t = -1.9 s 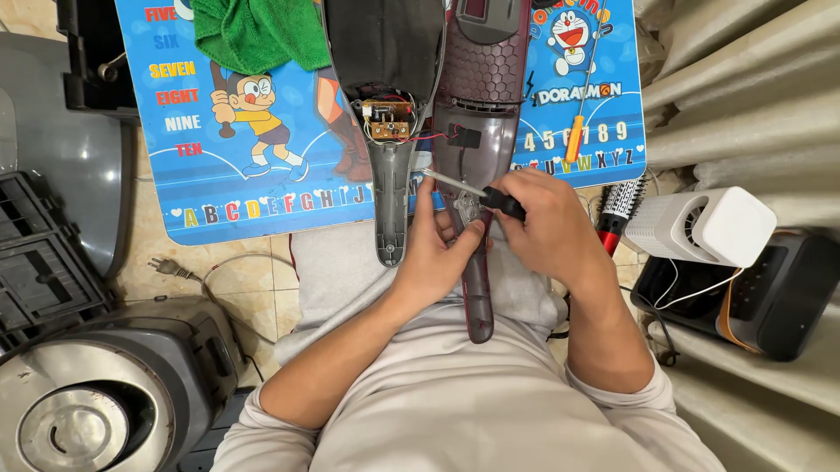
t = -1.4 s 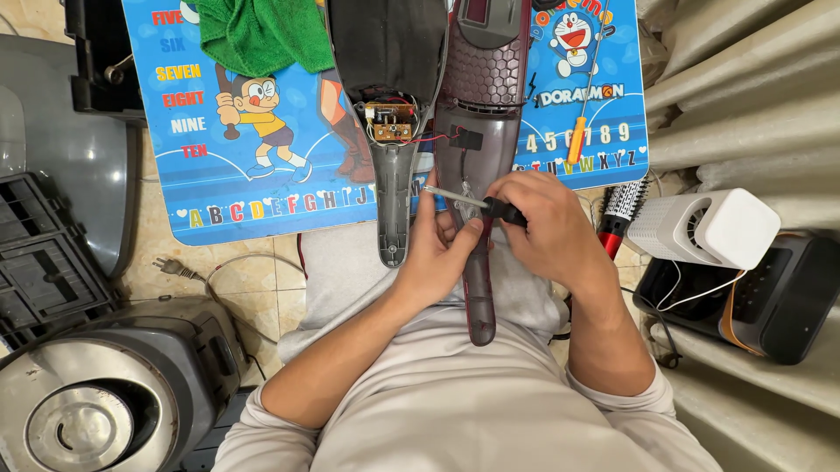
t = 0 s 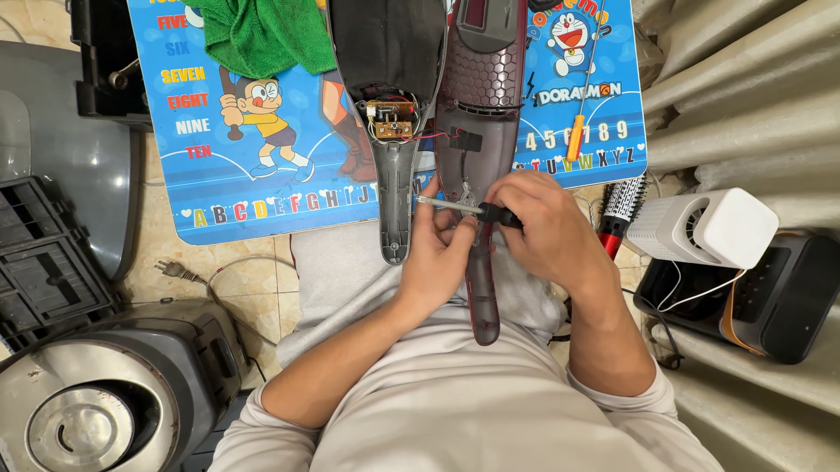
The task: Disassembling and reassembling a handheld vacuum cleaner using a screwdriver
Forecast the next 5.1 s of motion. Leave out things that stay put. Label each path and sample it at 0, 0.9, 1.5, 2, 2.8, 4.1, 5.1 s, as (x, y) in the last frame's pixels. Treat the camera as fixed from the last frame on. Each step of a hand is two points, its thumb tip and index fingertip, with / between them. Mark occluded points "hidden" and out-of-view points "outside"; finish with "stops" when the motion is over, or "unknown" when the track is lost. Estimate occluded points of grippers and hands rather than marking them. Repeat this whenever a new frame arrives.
black-handled screwdriver: (480, 210) (550, 149) (552, 128) (637, 121) (649, 187) (646, 169) (627, 171)
clear plastic bracket: (467, 202) (474, 208) (493, 167) (530, 164) (507, 209) (526, 204) (512, 191)
left hand: (468, 223)/(441, 179) (472, 218)/(439, 180) (468, 226)/(442, 182) (476, 243)/(435, 194) (479, 220)/(476, 198) (500, 210)/(502, 180) (512, 209)/(486, 176)
right hand: (496, 208)/(499, 216) (522, 167)/(548, 190) (510, 148)/(540, 169) (571, 148)/(595, 161) (545, 213)/(594, 227) (552, 203)/(594, 217) (528, 209)/(574, 219)

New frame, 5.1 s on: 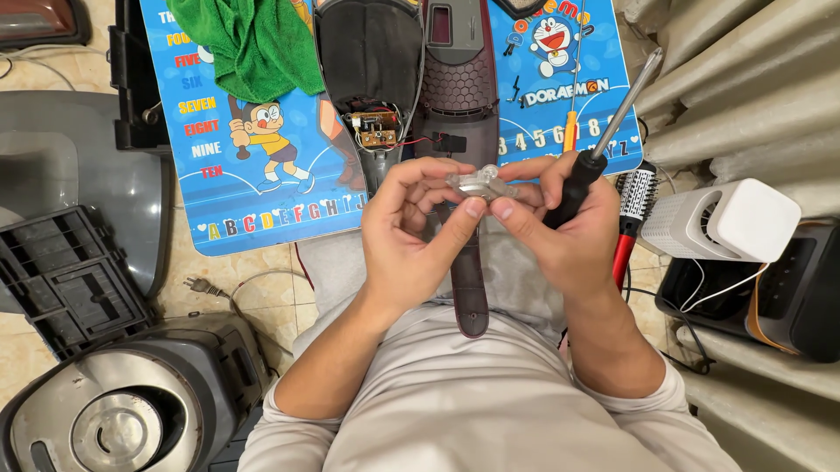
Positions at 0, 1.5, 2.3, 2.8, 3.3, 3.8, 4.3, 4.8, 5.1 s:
black-handled screwdriver: (595, 157) (586, 153) (520, 186) (510, 183) (506, 186) (492, 196) (489, 187) (479, 176) (481, 171)
clear plastic bracket: (483, 185) (509, 178) (483, 196) (480, 200) (481, 197) (475, 202) (469, 202) stops
maroon vacuum housing half: (458, 136) (458, 136) (471, 141) stops
left hand: (480, 201)/(452, 171) (449, 230)/(436, 205) (502, 254)/(458, 196) (507, 258)/(477, 198) stops
right hand: (503, 202)/(550, 209) (514, 185)/(561, 201) (498, 203)/(506, 202) (491, 206)/(505, 211) (489, 205)/(513, 220) (481, 214)/(506, 221) (477, 207)/(502, 216) (472, 203)/(496, 208) (478, 204)/(497, 202)

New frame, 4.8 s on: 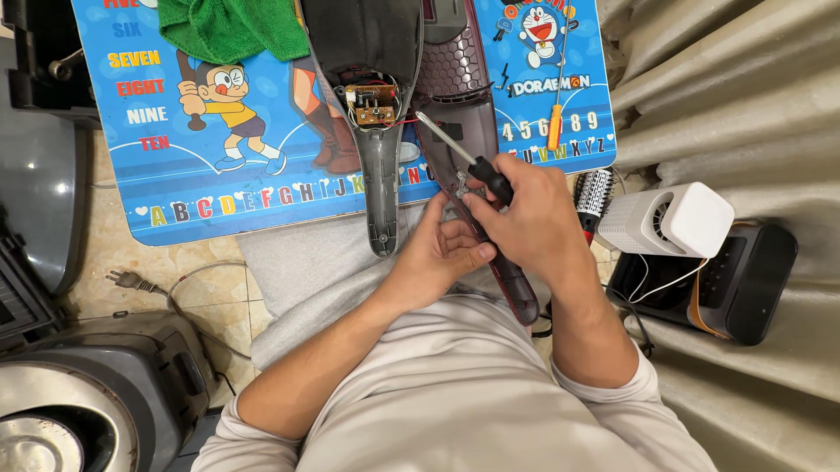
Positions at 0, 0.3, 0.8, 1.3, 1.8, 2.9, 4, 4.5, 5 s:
black-handled screwdriver: (476, 165) (479, 160) (474, 162) (504, 152) (571, 93) (473, 186) (470, 183) (529, 169) (541, 176)
left hand: (494, 253)/(461, 187) (496, 254)/(463, 185) (488, 246)/(460, 186) (474, 208)/(451, 180) (465, 204)/(443, 183) (472, 206)/(444, 181) (468, 206)/(438, 179) (465, 204)/(429, 173) (464, 224)/(450, 188)
right hand: (467, 194)/(493, 199) (474, 194)/(496, 193) (470, 192)/(492, 192) (483, 172)/(501, 186) (532, 141)/(561, 132) (479, 188)/(487, 188) (478, 194)/(488, 193) (490, 189)/(523, 207) (485, 201)/(526, 218)

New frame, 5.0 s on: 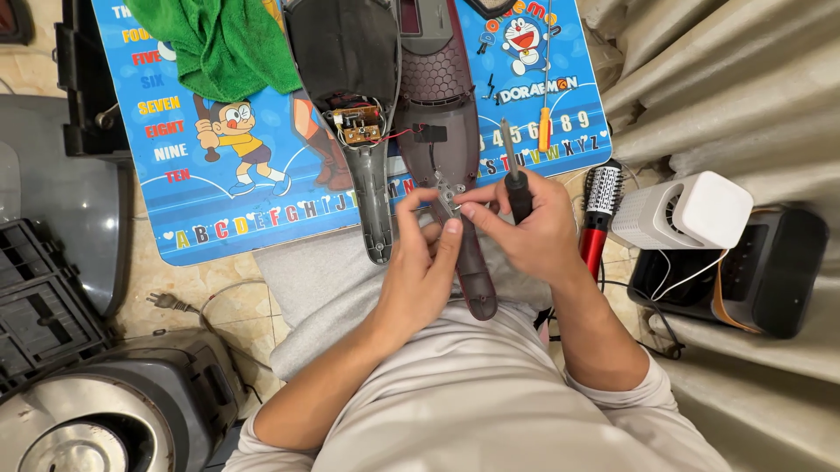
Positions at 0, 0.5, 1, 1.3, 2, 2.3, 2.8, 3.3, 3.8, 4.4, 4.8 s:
black-handled screwdriver: (514, 177) (499, 212) (526, 212) (523, 221) (526, 218) (523, 214) (515, 194) (527, 182) (525, 177) (528, 167) (529, 150)
left hand: (447, 227)/(435, 195) (438, 221)/(447, 219) (433, 218)/(446, 219) (437, 220)/(448, 219) (441, 218)/(446, 224) (440, 218)/(445, 221) (439, 218)/(448, 212) (448, 216)/(449, 222) (448, 218)/(448, 220) (457, 218)/(450, 216) (454, 218)/(443, 198)
right hand: (464, 204)/(503, 217) (452, 229)/(490, 226) (533, 218)/(544, 213) (529, 223)/(542, 220) (529, 230)/(540, 206) (538, 230)/(570, 219) (511, 187)/(600, 147) (510, 174)/(632, 143) (466, 200)/(622, 154) (477, 190)/(628, 132) (485, 169)/(624, 111)

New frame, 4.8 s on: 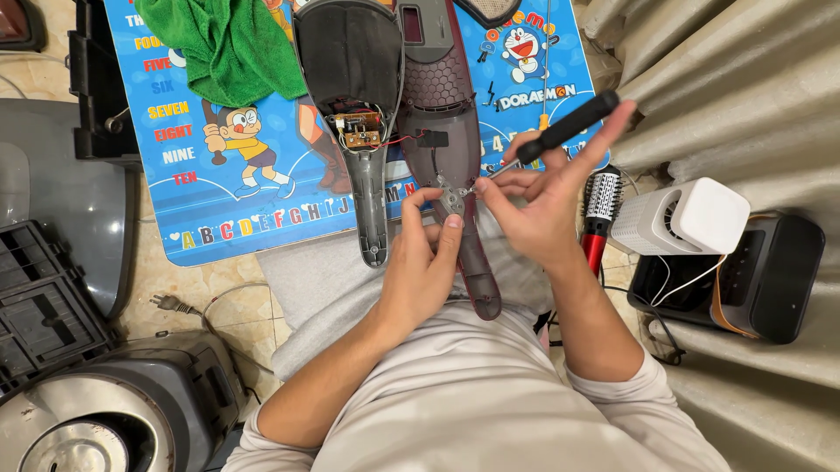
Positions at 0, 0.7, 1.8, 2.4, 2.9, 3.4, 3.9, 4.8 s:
black-handled screwdriver: (528, 153) (502, 160) (488, 165) (496, 170) (492, 170) (491, 169) (491, 171) (487, 182)
left hand: (454, 220)/(444, 201) (458, 228)/(442, 185) (457, 232)/(440, 185) (456, 232)/(440, 186) (457, 231)/(440, 184) (457, 232)/(441, 185) (451, 231)/(439, 187) (441, 200)/(395, 153)
right hand: (485, 172)/(620, 116) (473, 186)/(574, 118) (470, 180)/(543, 118) (516, 156)/(559, 125) (509, 156)/(532, 134) (504, 152)/(522, 133) (498, 155)/(528, 135) (498, 178)/(505, 147)

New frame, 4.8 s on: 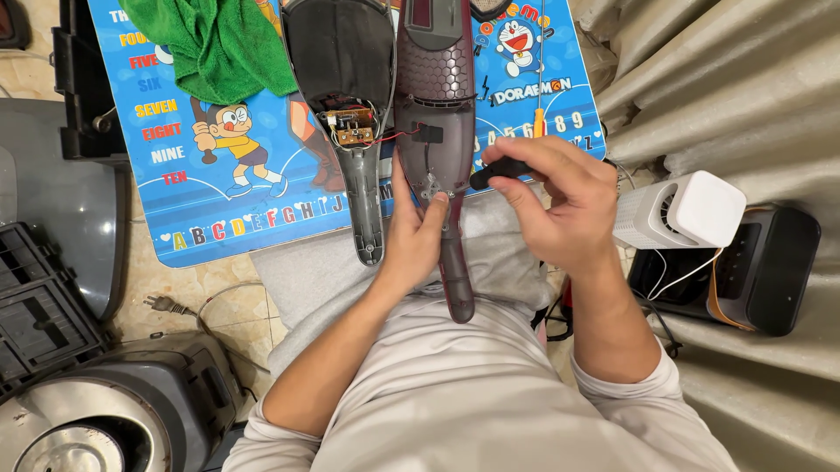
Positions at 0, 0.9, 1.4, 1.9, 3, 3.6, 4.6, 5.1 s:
right hand: (493, 174)/(499, 142) (496, 164)/(526, 136) (494, 173)/(491, 149) (484, 161)/(507, 133) (472, 178)/(500, 142) (489, 160)/(517, 135) (478, 171)/(498, 145) (481, 162)/(509, 139)

